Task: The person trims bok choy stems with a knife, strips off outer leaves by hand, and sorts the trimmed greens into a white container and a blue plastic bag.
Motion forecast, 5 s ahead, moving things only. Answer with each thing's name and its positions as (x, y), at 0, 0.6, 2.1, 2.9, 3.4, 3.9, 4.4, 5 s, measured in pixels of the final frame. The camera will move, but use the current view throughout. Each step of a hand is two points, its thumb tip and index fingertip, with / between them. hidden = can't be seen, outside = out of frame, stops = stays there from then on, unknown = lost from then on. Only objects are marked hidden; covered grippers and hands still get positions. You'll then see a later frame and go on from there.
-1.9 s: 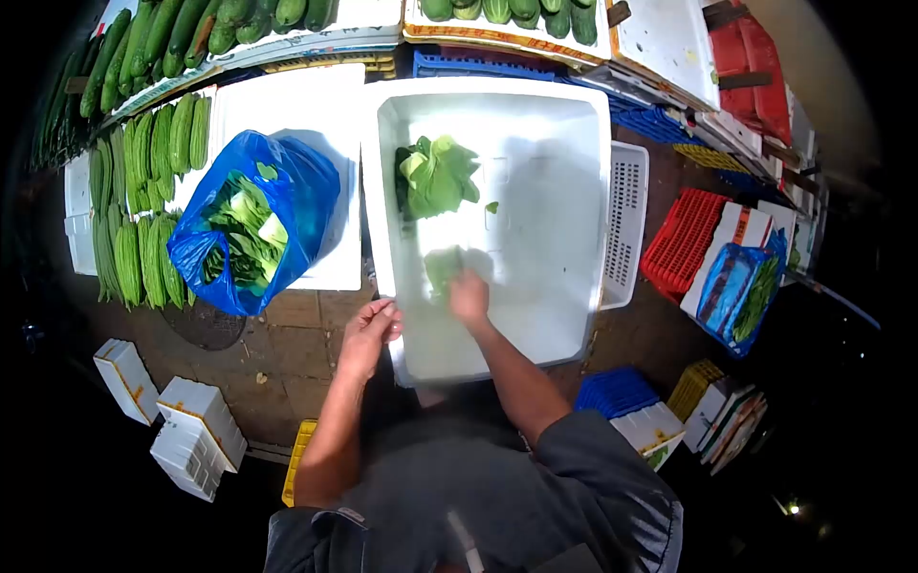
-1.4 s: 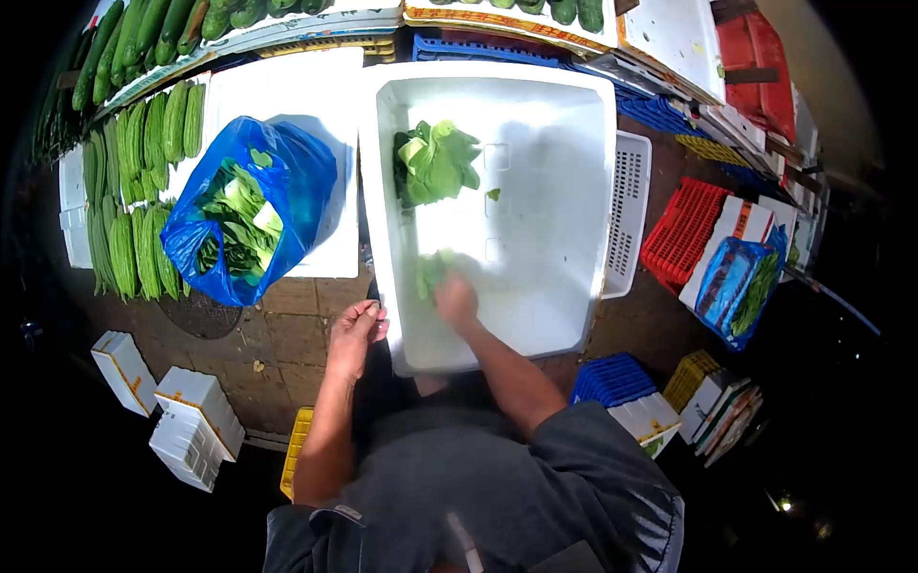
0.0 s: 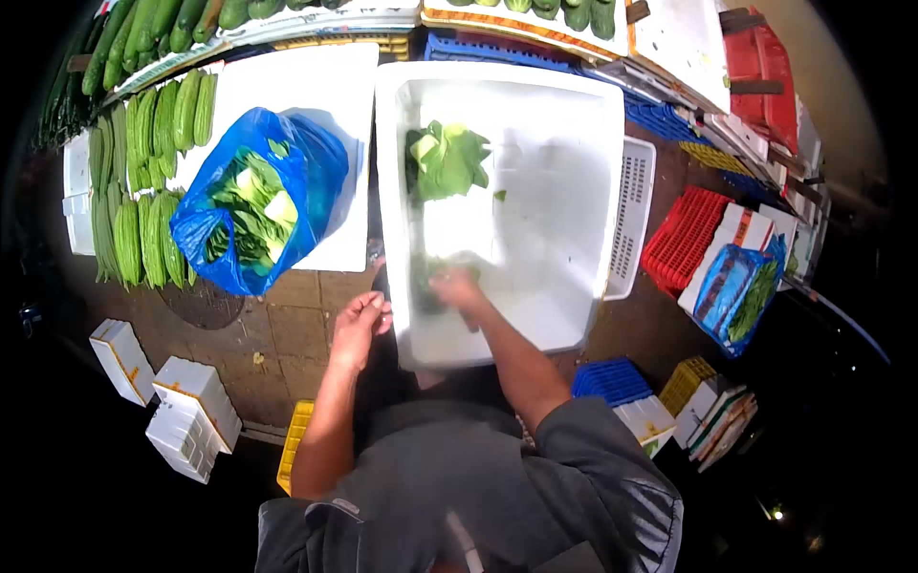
red-tipped knife: hidden (480, 155) hidden hidden hidden (659, 372) (677, 358) (671, 335)
bok choy head with long stalks: (450, 159) (447, 161) (639, 333) (660, 359) (649, 361) (682, 364) (628, 329) (601, 352)
slender bok choy leaf: hidden hidden (650, 329) (687, 341) (679, 337) (727, 338) hidden hidden
left hand: (377, 300)/(381, 297) (363, 298)/(366, 294) (649, 381)/(659, 347) (676, 395)/(679, 365) (667, 387)/(676, 357) (697, 390)/(706, 353) (669, 303)/(677, 316) (649, 320)/(653, 327)
right hand: (432, 281)/(437, 277) (465, 148)/(481, 146) (671, 393)/(689, 340) (682, 386)/(690, 347) (678, 380)/(680, 347) (676, 342)/(664, 327) (684, 341)/(679, 323) (667, 329)/(656, 322)

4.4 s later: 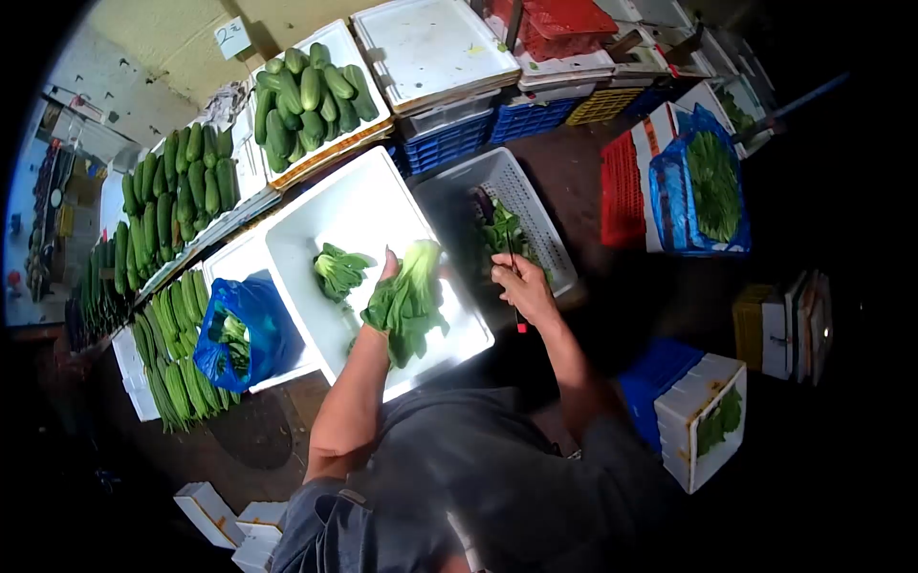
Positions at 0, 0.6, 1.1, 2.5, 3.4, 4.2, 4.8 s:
red-tipped knife: (516, 289) (437, 271) (470, 305) (515, 330) (397, 357) (365, 309) (346, 277)
bok choy head with long stalks: (406, 291) (393, 321) (382, 343) (324, 351) (238, 336) (224, 332) (224, 332)
left hand: (393, 250)/(434, 254) (391, 272)/(415, 276) (385, 302)/(413, 297) (314, 332)/(313, 306) (256, 351)/(249, 361) (237, 352)/(237, 354) (299, 322)/(304, 319)
right hand: (494, 270)/(492, 260) (411, 269)/(418, 271) (433, 282)/(431, 275) (503, 277)/(496, 295) (373, 335)/(381, 339) (325, 271)/(329, 254) (336, 282)/(346, 279)

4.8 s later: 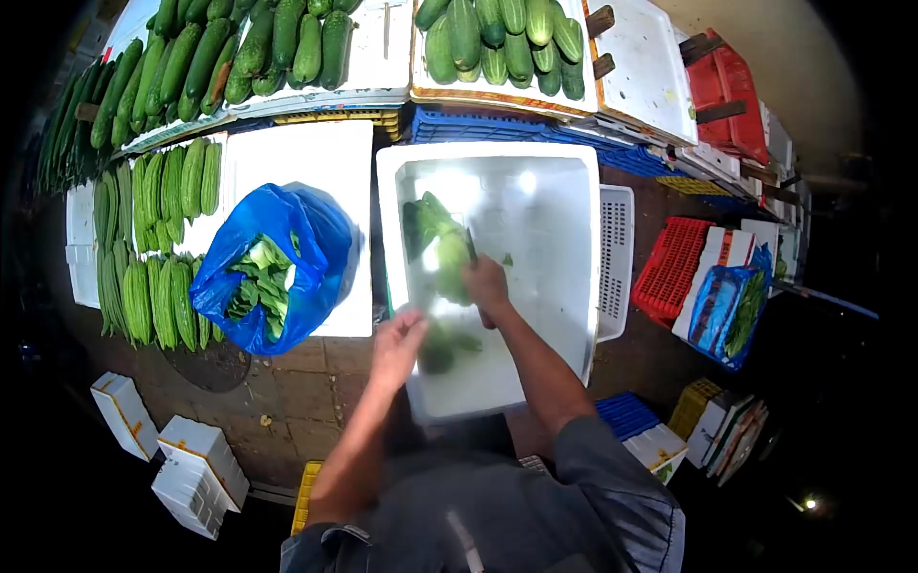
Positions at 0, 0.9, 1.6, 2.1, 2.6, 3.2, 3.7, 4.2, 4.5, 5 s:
red-tipped knife: (476, 269) (618, 376) hidden hidden hidden (652, 390) hidden hidden hidden hidden
bok choy head with broad leaves: (452, 262) (575, 360) (631, 378) (637, 369) (638, 366) (638, 344) (632, 375) (655, 405) (666, 372) (675, 359)
left hand: (425, 324)/(420, 314) (599, 385)/(589, 340) (641, 414)/(670, 383) (652, 402)/(673, 372) (655, 396)/(670, 367) (665, 381)/(669, 346) (670, 373)/(660, 355) (690, 395)/(684, 374) (715, 365)/(694, 357) (681, 373)/(678, 372)
right hand: (463, 270)/(470, 268) (613, 370)/(607, 360) (657, 420)/(669, 382) (664, 404)/(667, 379) (669, 395)/(669, 369) (668, 359)/(655, 351) (668, 387)/(674, 354) (685, 414)/(678, 389) (675, 399)/(697, 373) (691, 409)/(712, 396)

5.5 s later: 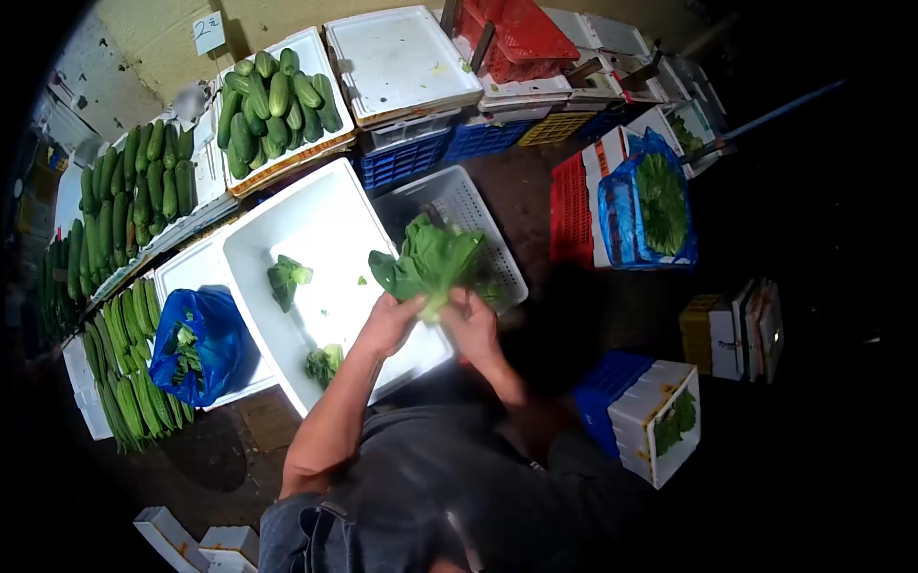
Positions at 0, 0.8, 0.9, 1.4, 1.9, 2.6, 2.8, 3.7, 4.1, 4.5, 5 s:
red-tipped knife: hidden hidden hidden (412, 356) (454, 343) hidden hidden hidden (463, 303) (485, 301) (475, 319)
bok choy head with broad leaves: (432, 268) (403, 290) (392, 290) (364, 296) (359, 289) (378, 293) (380, 293) (380, 299) (385, 302) (378, 303) (257, 326)
broad bok choy leaf: hidden hidden hidden (418, 271) (478, 271) hidden hidden hidden hidden hidden hidden
left hand: (423, 297)/(429, 280) (397, 322)/(387, 288) (389, 321)/(381, 289) (374, 312)/(379, 305) (360, 286)/(372, 286) (374, 282)/(390, 290) (378, 286)/(391, 292) (384, 289)/(393, 295) (387, 290)/(397, 298) (380, 292)/(391, 300) (256, 331)/(261, 324)
right hand: (440, 308)/(447, 293) (423, 318)/(421, 305) (410, 318)/(411, 304) (400, 310)/(405, 307) (454, 293)/(453, 297) (399, 337)/(404, 284) (399, 337)/(404, 284) (409, 329)/(399, 289) (415, 322)/(402, 293) (464, 268)/(458, 271) (484, 273)/(469, 296)

